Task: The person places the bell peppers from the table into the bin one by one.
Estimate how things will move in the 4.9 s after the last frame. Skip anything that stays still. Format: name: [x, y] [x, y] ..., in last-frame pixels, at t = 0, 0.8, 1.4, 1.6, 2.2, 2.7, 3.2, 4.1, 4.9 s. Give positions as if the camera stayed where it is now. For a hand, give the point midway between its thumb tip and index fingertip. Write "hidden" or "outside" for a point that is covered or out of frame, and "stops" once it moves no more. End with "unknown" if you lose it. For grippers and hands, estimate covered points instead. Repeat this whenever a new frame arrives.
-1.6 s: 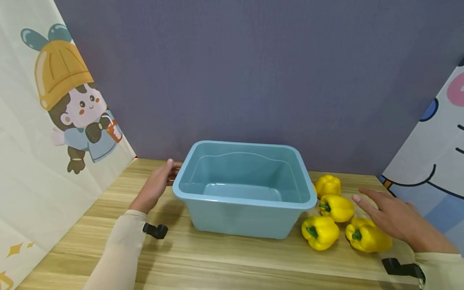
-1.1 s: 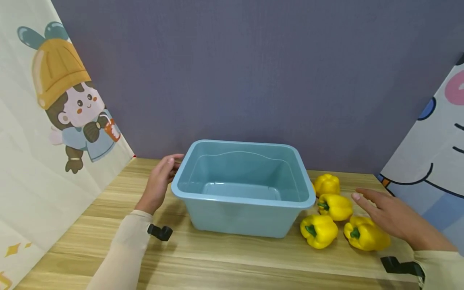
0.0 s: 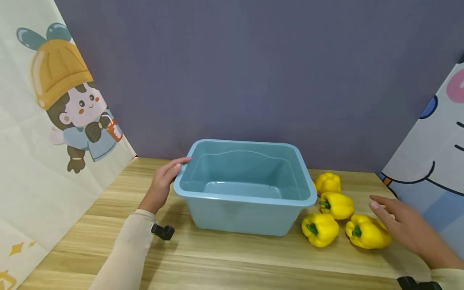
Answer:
yellow bell pepper: [368, 232] [368, 232] [368, 232] [368, 232] [368, 232] [368, 232] [369, 246] [369, 228] [367, 227]
left hand: [186, 163] [185, 171] [183, 172] [184, 169] [185, 169] [180, 171] [180, 173] [186, 168] [186, 168]
right hand: [376, 202] [379, 215] [377, 220] [375, 220] [373, 226] [373, 233] [373, 236] [371, 221] [370, 218]

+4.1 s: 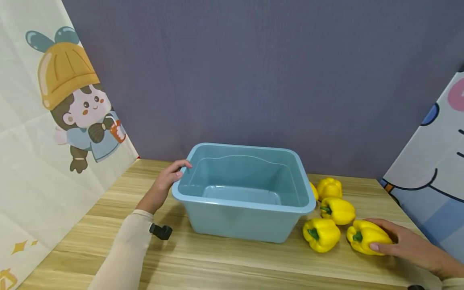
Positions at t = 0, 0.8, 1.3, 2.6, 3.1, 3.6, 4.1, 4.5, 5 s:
yellow bell pepper: [370, 238] [368, 237] [367, 236] [367, 224] [367, 223] [367, 219] [363, 213] [357, 209] [352, 203]
right hand: [372, 230] [371, 228] [371, 228] [375, 217] [375, 215] [376, 212] [373, 207] [367, 204] [365, 194]

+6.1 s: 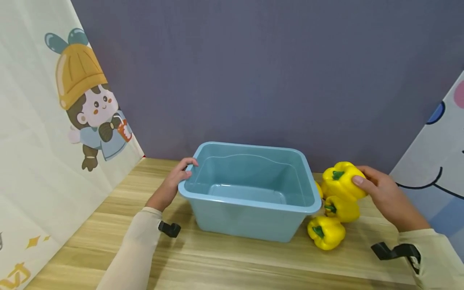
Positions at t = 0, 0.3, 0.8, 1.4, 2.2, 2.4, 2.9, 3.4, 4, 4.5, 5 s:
yellow bell pepper: [345, 182] [346, 178] [342, 173] [338, 166] [331, 153] [329, 151] [321, 150] [311, 144] [300, 142] [295, 141] [288, 139]
right hand: [356, 175] [356, 170] [353, 166] [350, 158] [342, 146] [340, 144] [332, 144] [321, 139] [309, 136] [304, 134] [296, 133]

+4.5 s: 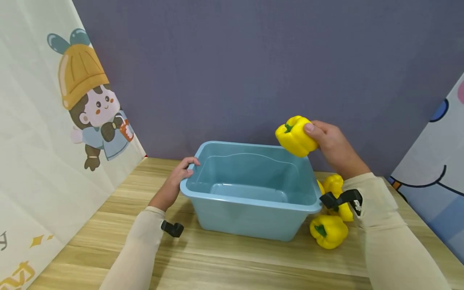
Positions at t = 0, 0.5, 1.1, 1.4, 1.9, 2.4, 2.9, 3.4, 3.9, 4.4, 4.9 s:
yellow bell pepper: [297, 136] [290, 135] [277, 138] [270, 141] [263, 142] [261, 144] [259, 153] [259, 157] [258, 161] stops
right hand: [305, 130] [298, 128] [283, 132] [275, 135] [268, 136] [265, 138] [261, 146] [259, 151] [258, 156] [257, 157] [257, 161]

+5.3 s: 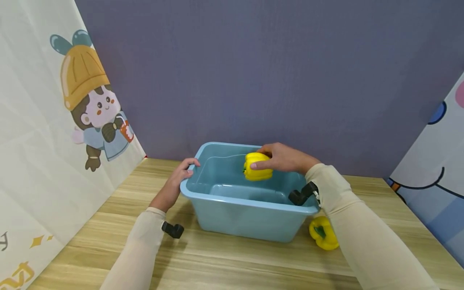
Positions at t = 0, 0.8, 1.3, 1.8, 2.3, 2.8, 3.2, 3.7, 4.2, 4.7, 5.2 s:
yellow bell pepper: [258, 167] [224, 187] stops
right hand: [256, 162] [260, 150] [272, 141] [278, 153] [286, 153] [298, 150] [307, 149] [324, 146] [331, 156] [334, 164] [336, 176]

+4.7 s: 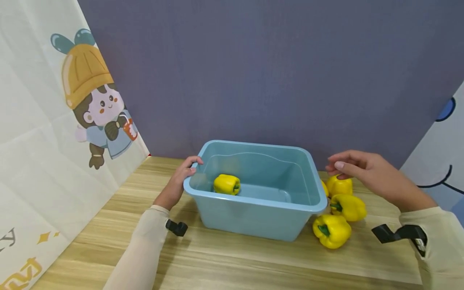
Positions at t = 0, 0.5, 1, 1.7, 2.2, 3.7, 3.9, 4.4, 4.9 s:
right hand: [337, 164] [339, 176] [342, 186] [344, 198] [348, 207] [346, 220] [346, 222] [343, 229] [342, 231]

